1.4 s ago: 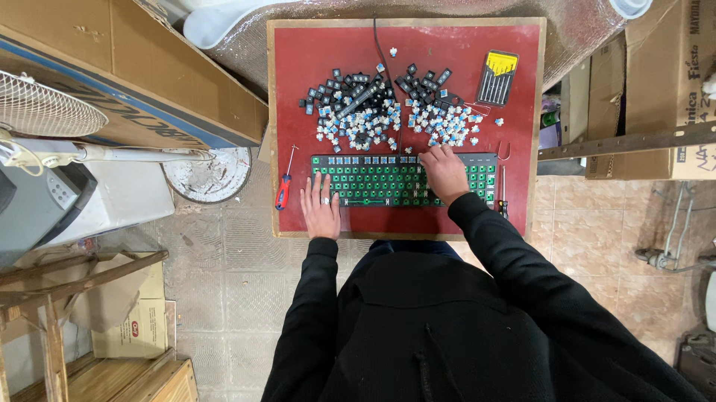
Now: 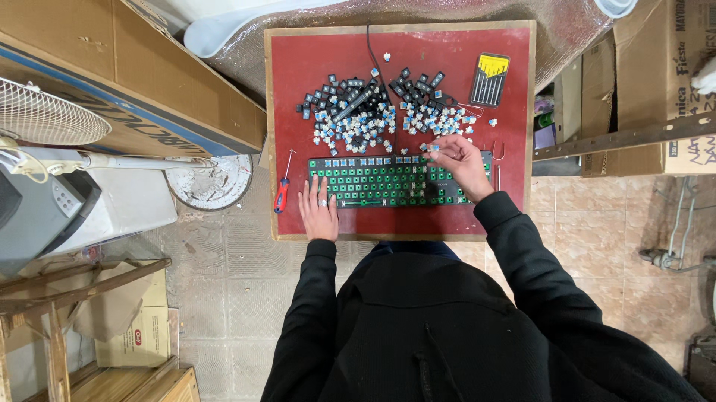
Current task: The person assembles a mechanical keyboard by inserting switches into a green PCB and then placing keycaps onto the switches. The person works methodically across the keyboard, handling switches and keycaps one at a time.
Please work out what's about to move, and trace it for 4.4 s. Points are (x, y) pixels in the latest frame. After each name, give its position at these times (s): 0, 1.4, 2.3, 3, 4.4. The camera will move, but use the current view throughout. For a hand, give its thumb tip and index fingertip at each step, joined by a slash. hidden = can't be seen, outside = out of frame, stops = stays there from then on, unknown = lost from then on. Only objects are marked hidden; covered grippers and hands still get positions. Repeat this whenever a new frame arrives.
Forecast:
blue and white keyboard switch: (434, 148) (426, 161) stops
right hand: (430, 154)/(434, 140) (427, 166)/(427, 159) (422, 163)/(426, 157) (425, 163)/(424, 157) (437, 154)/(437, 148)

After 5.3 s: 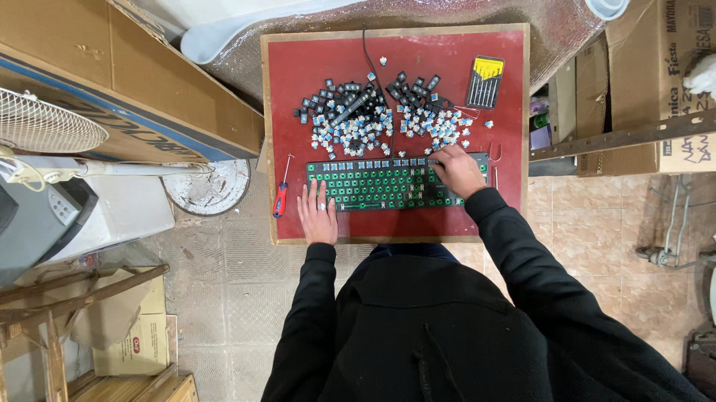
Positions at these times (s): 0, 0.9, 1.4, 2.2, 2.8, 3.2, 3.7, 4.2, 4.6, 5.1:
blue and white keyboard switch: (427, 151) (427, 151) (429, 151) (435, 148) (438, 160) (440, 152) (427, 147) (443, 162) stops
right hand: (431, 166)/(432, 158) (432, 162)/(435, 162) (434, 151)/(432, 148) (437, 156)/(437, 146) (433, 165)/(435, 160) (438, 152)/(438, 151) (426, 149)/(427, 143) (446, 168)/(445, 158) (440, 164)/(440, 157) (438, 165)/(441, 158)

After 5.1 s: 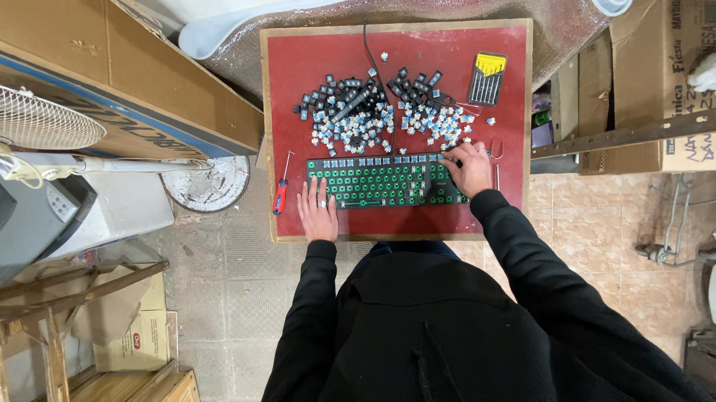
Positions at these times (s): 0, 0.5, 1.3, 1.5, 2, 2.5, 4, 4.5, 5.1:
blue and white keyboard switch: (443, 146) (443, 146) (443, 146) (443, 146) (443, 146) (444, 144) (453, 164) stops
right hand: (440, 161)/(443, 154) (441, 157)/(445, 153) (439, 155)/(443, 150) (443, 155)/(443, 152) (446, 159)/(445, 153) (442, 147)/(442, 139) (453, 177)/(456, 161) (453, 164)/(451, 157) (449, 169)/(451, 161)

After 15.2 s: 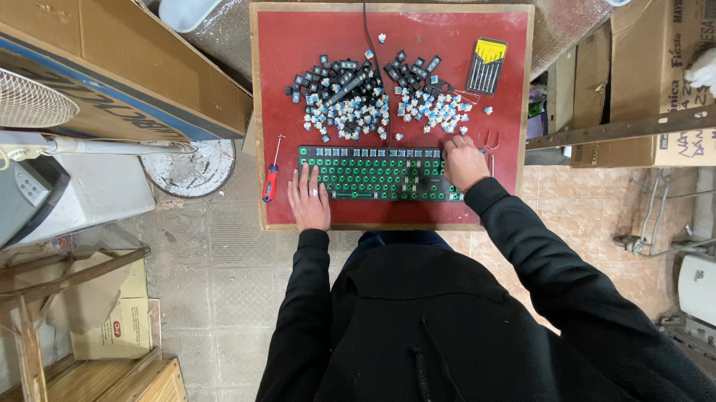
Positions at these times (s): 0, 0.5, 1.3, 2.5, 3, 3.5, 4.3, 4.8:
blue and white keyboard switch: (463, 130) (463, 130) (463, 130) (463, 130) (463, 130) (463, 130) (464, 133) (442, 171)
right hand: (445, 157)/(449, 152) (449, 160)/(447, 152) (448, 158)/(452, 153) (447, 169)/(446, 167) (444, 174)/(447, 159) (444, 169)/(446, 168) (460, 140)/(464, 128) (439, 175)/(441, 166)

